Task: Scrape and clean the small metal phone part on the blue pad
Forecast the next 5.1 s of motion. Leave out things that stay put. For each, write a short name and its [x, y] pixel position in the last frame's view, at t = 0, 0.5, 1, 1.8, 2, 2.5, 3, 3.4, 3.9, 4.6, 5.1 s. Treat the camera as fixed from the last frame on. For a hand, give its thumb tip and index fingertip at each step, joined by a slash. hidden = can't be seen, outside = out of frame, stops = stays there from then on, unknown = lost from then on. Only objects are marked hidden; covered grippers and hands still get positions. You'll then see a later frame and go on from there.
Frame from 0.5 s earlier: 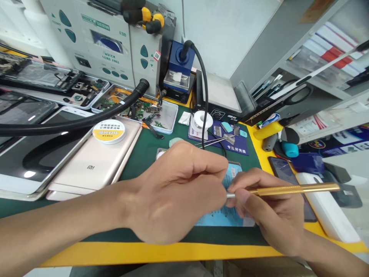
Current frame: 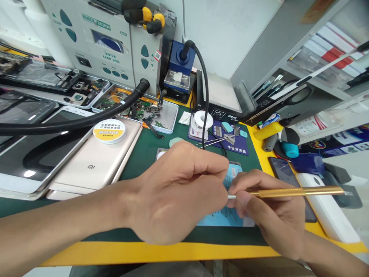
right hand: [234, 191]/[233, 201] [230, 197]/[228, 203] [229, 194]/[225, 201] [230, 190]/[227, 198] [232, 190]/[230, 198] [233, 190]/[233, 198] [233, 189]/[230, 197] [230, 191]/[228, 199] [227, 194]/[225, 199] [233, 188]/[230, 196] [233, 188]/[231, 196]

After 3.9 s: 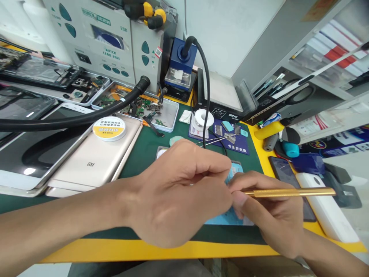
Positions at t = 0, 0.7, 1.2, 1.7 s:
left hand: [217, 190]/[190, 184] [213, 190]/[189, 186] [212, 193]/[190, 184] [226, 189]/[191, 189]
right hand: [227, 193]/[226, 198] [233, 187]/[230, 195] [233, 187]/[231, 195] [231, 190]/[228, 197]

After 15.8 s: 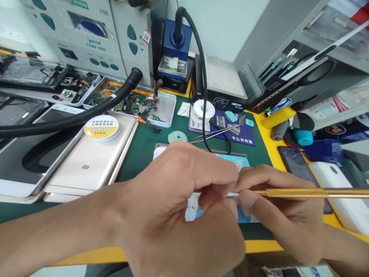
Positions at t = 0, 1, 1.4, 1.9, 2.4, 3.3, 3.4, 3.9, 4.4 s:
gold-handled precision knife: [300, 193] [280, 186] [279, 182] [281, 186] [280, 175] [283, 187] [279, 186] stops
small metal phone part: hidden [228, 198] [228, 198] [219, 203] [210, 189] [213, 203] [214, 204] [223, 199] [221, 202]
left hand: [227, 197]/[206, 217] [260, 208]/[199, 216] [255, 209]/[198, 217] [278, 226]/[198, 213] [261, 201]/[232, 189] [232, 213]/[196, 221] [232, 215]/[198, 221] [233, 212]/[195, 214] [232, 212]/[194, 215]
right hand: [235, 192]/[234, 200] [239, 200]/[252, 209] [239, 203]/[248, 208] [229, 206]/[235, 202] [232, 199]/[230, 184] [231, 202]/[234, 197] [230, 200]/[232, 197] [229, 198]/[231, 196] [227, 200]/[229, 197]

